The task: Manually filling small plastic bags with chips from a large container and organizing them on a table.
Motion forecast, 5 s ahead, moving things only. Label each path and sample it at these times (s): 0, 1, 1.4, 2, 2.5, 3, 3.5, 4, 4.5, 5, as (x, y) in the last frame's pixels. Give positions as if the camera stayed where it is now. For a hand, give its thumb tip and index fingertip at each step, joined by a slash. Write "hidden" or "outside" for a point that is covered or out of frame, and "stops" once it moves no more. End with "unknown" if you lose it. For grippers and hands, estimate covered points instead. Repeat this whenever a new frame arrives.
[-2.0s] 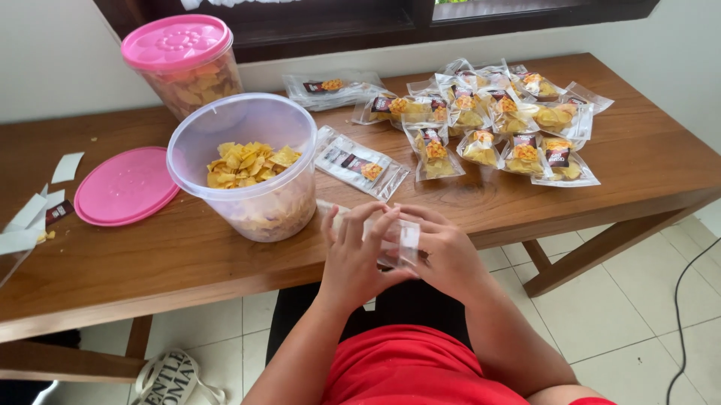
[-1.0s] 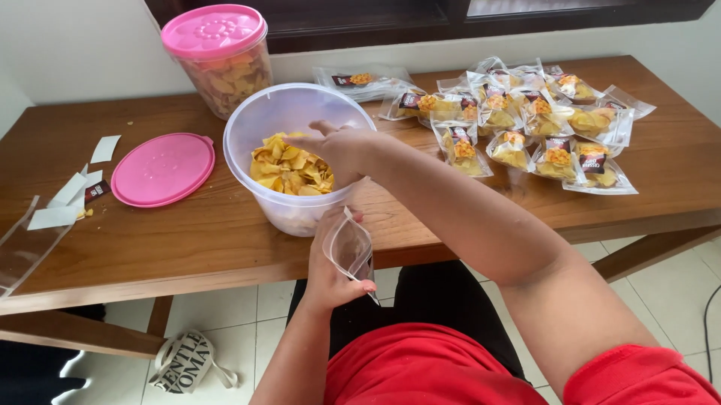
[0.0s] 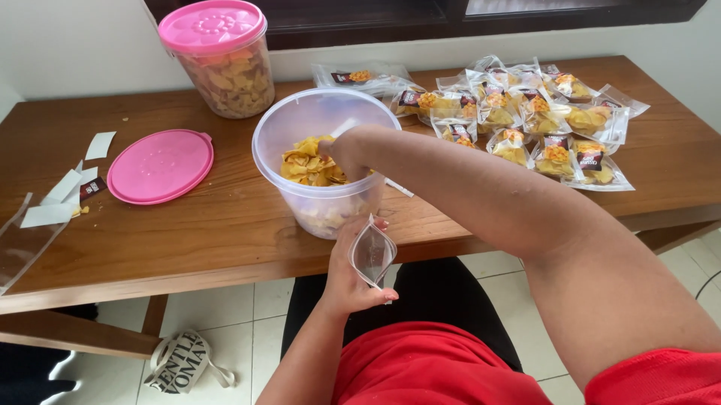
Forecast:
clear cassava chips pouch: (374, 256) (378, 260) (383, 259) (384, 260) (383, 259) (384, 259) (381, 260) (345, 229) (297, 118) (292, 108)
handful of yellow chips: hidden hidden hidden hidden hidden hidden (328, 171) (340, 116) (347, 55) (366, 66)
left hand: (401, 301)/(379, 225) (409, 304)/(385, 231) (413, 300)/(387, 229) (414, 307)/(387, 228) (414, 304)/(386, 223) (412, 305)/(385, 225) (413, 304)/(382, 224) (387, 246)/(333, 193) (342, 133)/(279, 100) (336, 118)/(281, 92)
right hand: (377, 196)/(323, 159) (368, 196)/(320, 166) (374, 195)/(327, 167) (364, 185)/(331, 178) (350, 199)/(331, 179) (344, 193)/(323, 186) (338, 188)/(318, 168) (337, 142)/(331, 107) (342, 58)/(338, 39) (361, 73)/(353, 70)

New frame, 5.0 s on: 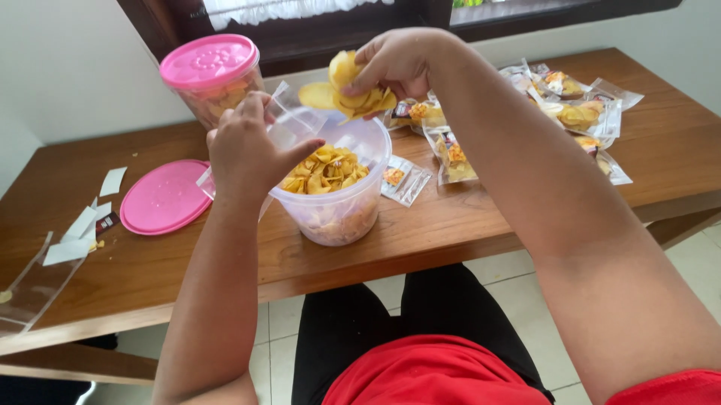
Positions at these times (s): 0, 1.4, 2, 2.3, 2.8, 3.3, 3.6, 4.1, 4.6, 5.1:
clear cassava chips pouch: (284, 133) (289, 114) (293, 108) (291, 115) (294, 120) (295, 118) (263, 113) (226, 171) (292, 236) (292, 234)
handful of yellow chips: (349, 88) (303, 50) (302, 22) (307, 68) (302, 93) (300, 107) (261, 118) hidden hidden hidden
left hand: (325, 139)/(272, 119) (330, 114)/(283, 91) (328, 117)/(287, 90) (329, 119)/(285, 96) (329, 122)/(289, 100) (329, 126)/(288, 95) (303, 112)/(262, 80) (262, 158)/(231, 127) (325, 254)/(298, 199) (327, 250)/(293, 198)
right hand: (345, 95)/(339, 92) (283, 30)/(293, 26) (288, 19)/(291, 16) (298, 80)/(302, 55) (294, 67)/(290, 55) (286, 66)/(294, 49) (291, 57)/(284, 54) (331, 177)/(310, 150) (368, 203)/(339, 191) (365, 201)/(334, 186)

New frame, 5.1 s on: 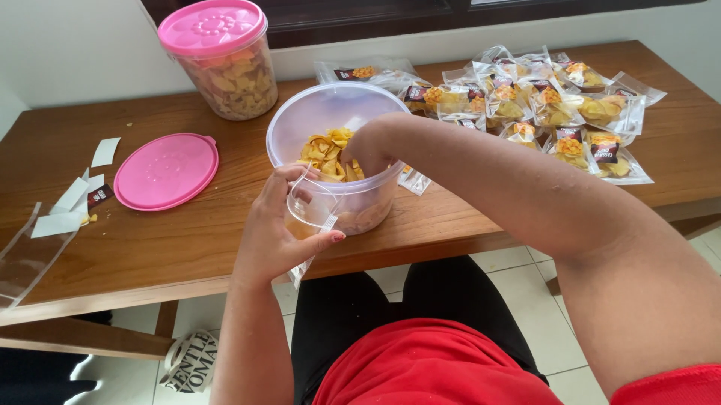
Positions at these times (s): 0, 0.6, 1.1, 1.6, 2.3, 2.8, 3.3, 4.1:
clear cassava chips pouch: (308, 219) (308, 218) (307, 217) (293, 196) (312, 109) (307, 106) (311, 106) (145, 90)
handful of yellow chips: hidden hidden hidden (352, 69) (353, 60) (337, 61) (333, 81) hidden
left hand: (344, 238)/(310, 181) (341, 236)/(307, 179) (342, 235)/(306, 179) (338, 175)/(287, 152) (362, 118)/(305, 80) (358, 110)/(302, 82) (361, 116)/(304, 88) (126, 58)/(87, 31)
right hand: (380, 187)/(346, 169) (369, 199)/(344, 177) (365, 177)/(346, 161) (346, 77)/(344, 57) (337, 55)/(338, 57) (322, 60)/(335, 55) (326, 60)/(328, 79) (350, 169)/(338, 146)

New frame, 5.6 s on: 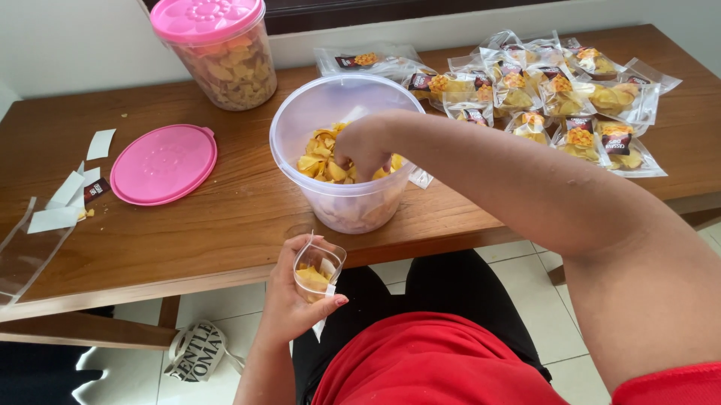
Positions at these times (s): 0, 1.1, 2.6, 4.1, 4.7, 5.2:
clear cassava chips pouch: (317, 279) (288, 199) (328, 78) (315, 95) (294, 144) (321, 175)
handful of yellow chips: hidden (366, 68) (356, 35) (318, 82) (302, 63) (348, 136)
left hand: (347, 298)/(319, 241) (333, 205)/(271, 156) (379, 88)/(320, 42) (366, 111)/(321, 48) (291, 154)/(350, 89) (315, 150)/(394, 124)
right hand: (362, 185)/(361, 180) (357, 81)/(356, 64) outside/(377, 6) (325, 62)/(327, 54) (313, 29)/(302, 26) (371, 93)/(349, 121)

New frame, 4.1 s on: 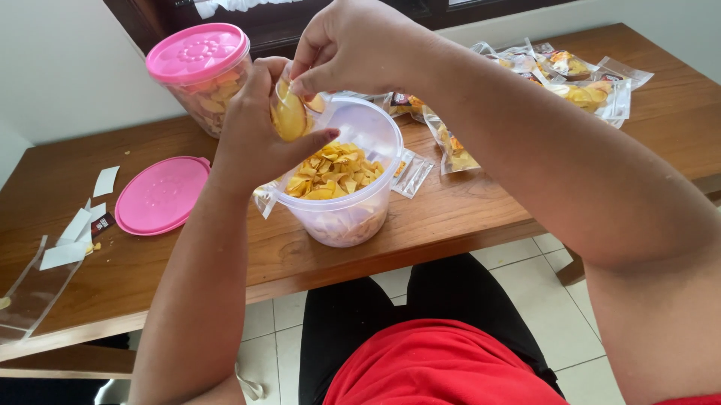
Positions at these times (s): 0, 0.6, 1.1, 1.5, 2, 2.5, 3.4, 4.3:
clear cassava chips pouch: (291, 121) (267, 167) (292, 193) (292, 204) (249, 174) (363, 119) (410, 149) (424, 216)
handful of yellow chips: (293, 110) (267, 97) (314, 156) (293, 156) (240, 133) hidden hidden hidden
left hand: (338, 132)/(293, 80) (261, 176)/(316, 114) (281, 171)/(356, 142) (253, 180)/(344, 127) (211, 149)/(263, 95) (331, 80)/(340, 46) (410, 172)/(383, 110) (437, 195)/(424, 155)
right hand: (296, 92)/(299, 85) (273, 69)/(263, 67) (330, 117)/(314, 143) (315, 107)/(259, 102) (339, 142)/(312, 118) (371, 126)/(372, 104) (442, 192)/(439, 114) (451, 196)/(425, 173)

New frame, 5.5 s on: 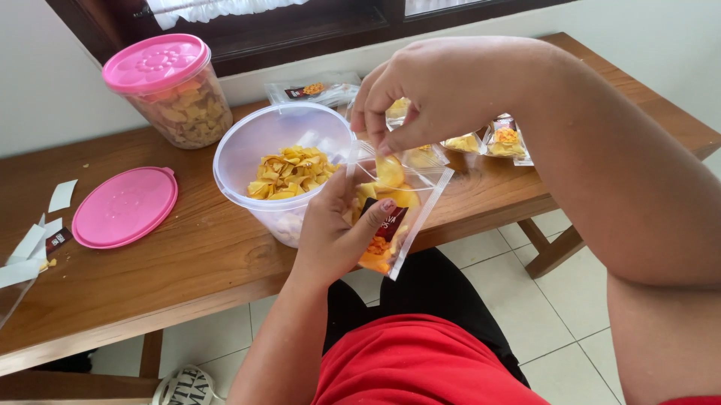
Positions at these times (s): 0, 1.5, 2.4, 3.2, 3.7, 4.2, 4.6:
clear cassava chips pouch: (389, 214) (359, 214) (376, 227) (375, 231) (383, 267) (379, 269) (356, 244)
left hand: (392, 202)/(384, 167) (338, 186)/(343, 168) (344, 207)/(373, 190) (378, 214)/(388, 204) (380, 230)/(395, 190) (365, 238)/(388, 229) (312, 232)/(340, 215)
right hand: (389, 148)/(392, 159) (382, 177)/(372, 142) (392, 201)/(408, 211) (379, 216)/(388, 213) (376, 230)/(384, 234) (391, 233)/(399, 239) (375, 286)/(406, 197)

